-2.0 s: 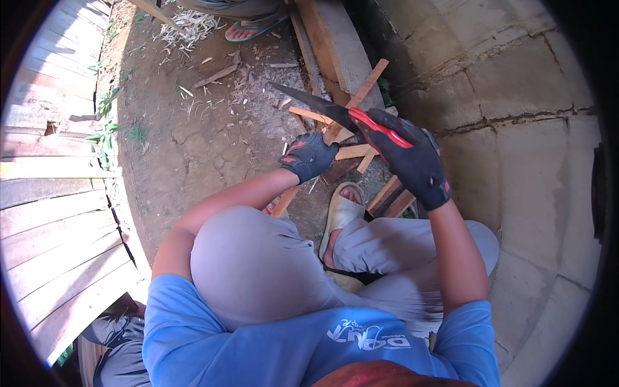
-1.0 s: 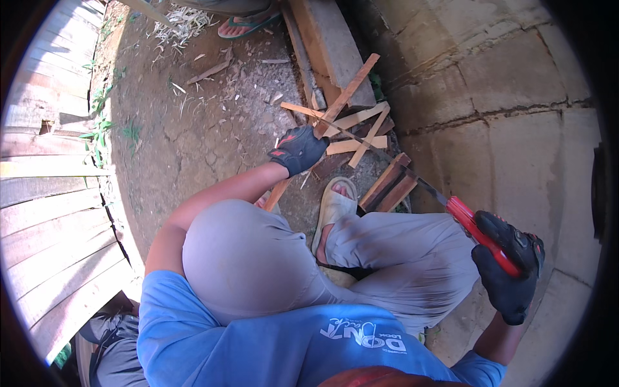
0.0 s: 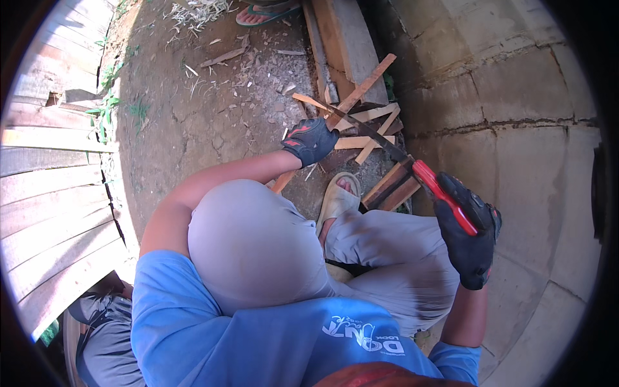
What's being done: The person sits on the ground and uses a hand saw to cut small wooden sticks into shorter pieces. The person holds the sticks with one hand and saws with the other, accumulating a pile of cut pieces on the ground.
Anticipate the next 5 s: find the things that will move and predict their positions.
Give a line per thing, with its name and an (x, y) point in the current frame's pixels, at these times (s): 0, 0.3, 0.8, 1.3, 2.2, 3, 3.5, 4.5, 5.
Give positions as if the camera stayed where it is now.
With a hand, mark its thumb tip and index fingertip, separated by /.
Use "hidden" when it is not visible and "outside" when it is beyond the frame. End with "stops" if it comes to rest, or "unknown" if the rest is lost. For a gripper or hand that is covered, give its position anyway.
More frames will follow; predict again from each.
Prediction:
hand saw with red handle: (399, 155) (399, 150) (402, 157) (397, 156) (294, 81) (416, 168) (409, 151) (316, 93) (316, 93)
right hand: (438, 205)/(444, 178) (441, 202)/(444, 177) (446, 201)/(448, 177) (442, 201)/(447, 181) (329, 93)/(327, 80) (468, 223)/(466, 201) (457, 191)/(454, 166) (359, 109)/(356, 94) (357, 114)/(354, 98)

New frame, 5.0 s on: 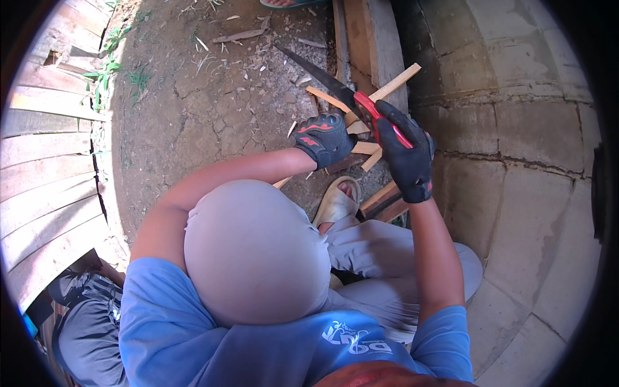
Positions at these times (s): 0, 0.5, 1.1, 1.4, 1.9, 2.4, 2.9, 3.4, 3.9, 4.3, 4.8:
hand saw with red handle: (342, 93) (377, 128) (438, 197) (403, 161) (338, 95) (333, 78) (332, 82) (371, 119) (418, 181) (334, 93) (405, 154)
long wooden stick: (282, 183) (295, 175) (295, 169) (294, 166) (290, 168) (295, 177) (295, 175) (293, 168) (296, 170) (295, 173) (288, 170)
left hand: (353, 136)/(333, 124) (348, 141)/(338, 136) (356, 140)/(338, 144) (358, 136)/(340, 143) (350, 132)/(341, 139) (350, 136)/(345, 134) (350, 136)/(344, 133) (344, 135)/(338, 132) (346, 132)/(340, 131) (346, 135)/(338, 136) (341, 133)/(329, 128)
right hand: (383, 123)/(381, 106) (418, 172)/(416, 151) (480, 258)/(482, 235) (443, 212)/(443, 189) (378, 113)/(376, 97) (368, 97)/(368, 81) (370, 105)/(368, 91) (414, 156)/(410, 137) (455, 234)/(457, 210) (362, 114)/(361, 99) (446, 199)/(448, 179)

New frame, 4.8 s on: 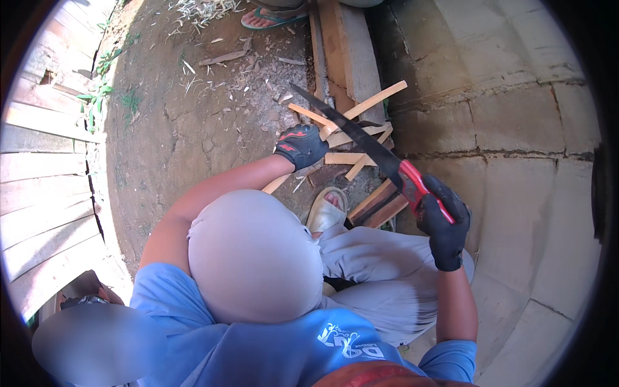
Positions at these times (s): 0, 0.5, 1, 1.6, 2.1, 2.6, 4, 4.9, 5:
hand saw with red handle: (383, 158) (425, 114) (444, 124) (388, 187) (357, 206) (353, 203) (358, 203) stops
long wooden stick: (277, 183) (255, 185) (214, 220) (200, 179) (222, 163) (303, 176) (349, 202) stops
short wooden stick: hidden (356, 100) (356, 100) (356, 100) (356, 100) (356, 100) (366, 107) (366, 96) (359, 90)
left hand: (325, 145)/(314, 141) (279, 131)/(268, 125) (245, 109)/(233, 105) (226, 109)/(210, 116) (267, 63)/(246, 55) (326, 76)/(314, 67) (348, 104)/(337, 94) (329, 105)/(326, 95) (331, 106)/(327, 97)
right hand: (426, 196)/(427, 177) (447, 159)/(450, 138) (462, 164)/(464, 142) (418, 209)/(413, 180) (379, 223)/(367, 194) (364, 219)/(353, 197) (368, 215)/(356, 195) stops

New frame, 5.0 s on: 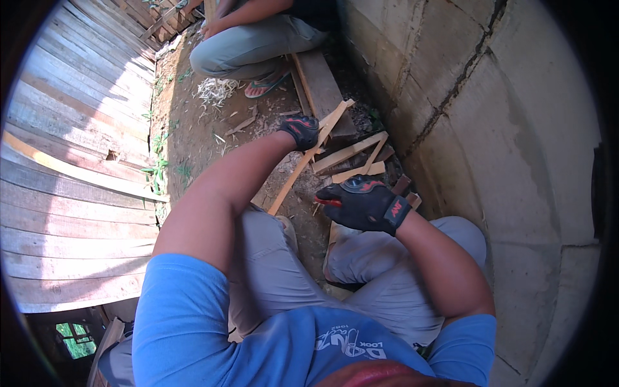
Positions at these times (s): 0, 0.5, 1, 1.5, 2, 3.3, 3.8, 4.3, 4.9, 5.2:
hand saw with red handle: (321, 201) (319, 202) (322, 200) (318, 201) (314, 199) (317, 201) (316, 202) (316, 202) (330, 201) (349, 211)
short wooden stick: (331, 116) (308, 103) (316, 128) (327, 127) (328, 126) (333, 125) (329, 125) (331, 125) (330, 127) (324, 128)
left hand: (312, 137)/(309, 131) (302, 126)/(296, 122) (310, 145)/(301, 139) (319, 149)/(308, 147) (316, 145)/(308, 146) (314, 145)/(307, 149) (313, 145)/(307, 147) (314, 145)/(306, 148) (324, 147)/(309, 151) (324, 152)/(312, 154)
right hand: (329, 208)/(322, 196) (328, 210)/(322, 197) (328, 209)/(323, 198) (328, 212)/(322, 199) (327, 210)/(327, 205) (329, 211)/(328, 205) (330, 212)/(327, 205) (331, 213)/(328, 206) (343, 211)/(334, 196) (399, 206)/(379, 185)

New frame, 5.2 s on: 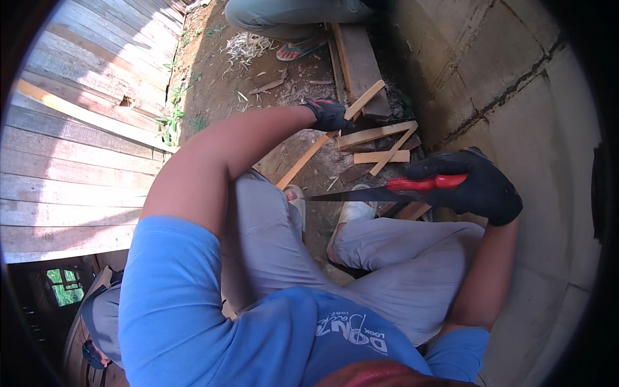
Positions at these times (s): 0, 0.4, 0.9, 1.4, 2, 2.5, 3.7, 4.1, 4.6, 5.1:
hand saw with red handle: (379, 193) (360, 164) (328, 157) (329, 153) (330, 155) (331, 155) (330, 150) stops
long wooden stick: (298, 166) (298, 166) (298, 166) (298, 166) (298, 166) (298, 166) (298, 166) (282, 186) stops
short wooden stick: (362, 102) (364, 103) (363, 102) (363, 103) (362, 96) (314, 106) (323, 151) (321, 143) stops
left hand: (353, 128)/(340, 127) (355, 131)/(339, 124) (353, 132)/(339, 125) (352, 130)/(338, 125) (352, 120)/(339, 113) (309, 117)/(296, 112) (325, 159)/(310, 149) (329, 147)/(322, 147) stops
right hand: (431, 200)/(416, 173) (416, 186)/(404, 151) (350, 190)/(341, 162) (352, 189)/(343, 162) (352, 197)/(345, 167) (351, 190)/(345, 162) (361, 176)/(357, 150) stops

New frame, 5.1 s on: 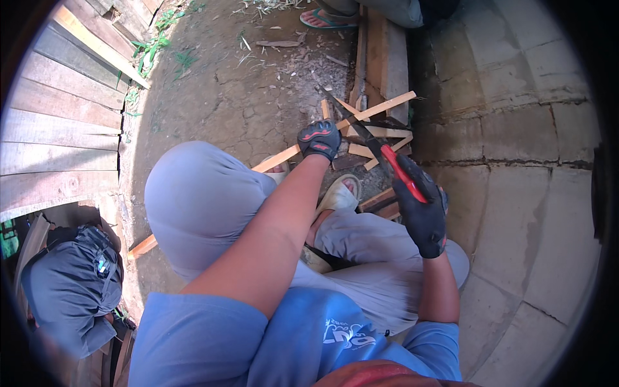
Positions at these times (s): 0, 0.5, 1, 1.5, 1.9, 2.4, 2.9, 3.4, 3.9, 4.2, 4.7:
hand saw with red handle: (375, 146) (373, 142) (375, 145) (377, 142) (380, 145) (384, 141) (379, 144) (380, 143) (390, 136) (371, 126) (335, 93)
long wooden stick: (278, 159) (277, 160) (280, 160) (287, 161) (297, 164) (379, 132) (375, 125) (299, 166) (294, 169) (293, 163) (279, 159)
left hand: (333, 130)/(326, 129) (332, 129)/(326, 129) (329, 128)/(326, 129) (327, 128)/(324, 130) (327, 129)/(320, 129) (341, 136)/(320, 132) (337, 126)/(326, 124) (335, 126)/(326, 123) (337, 130)/(328, 128) (339, 131)/(334, 131) (340, 132)/(340, 134)
right hand: (399, 184)/(401, 162) (398, 182)/(401, 159) (397, 182)/(401, 160) (395, 182)/(399, 157) (391, 186)/(397, 159) (395, 180)/(397, 155) (390, 182)/(391, 160) (391, 180)/(394, 158) (414, 171)/(418, 151) (394, 156)/(398, 137) (355, 110)/(361, 95)

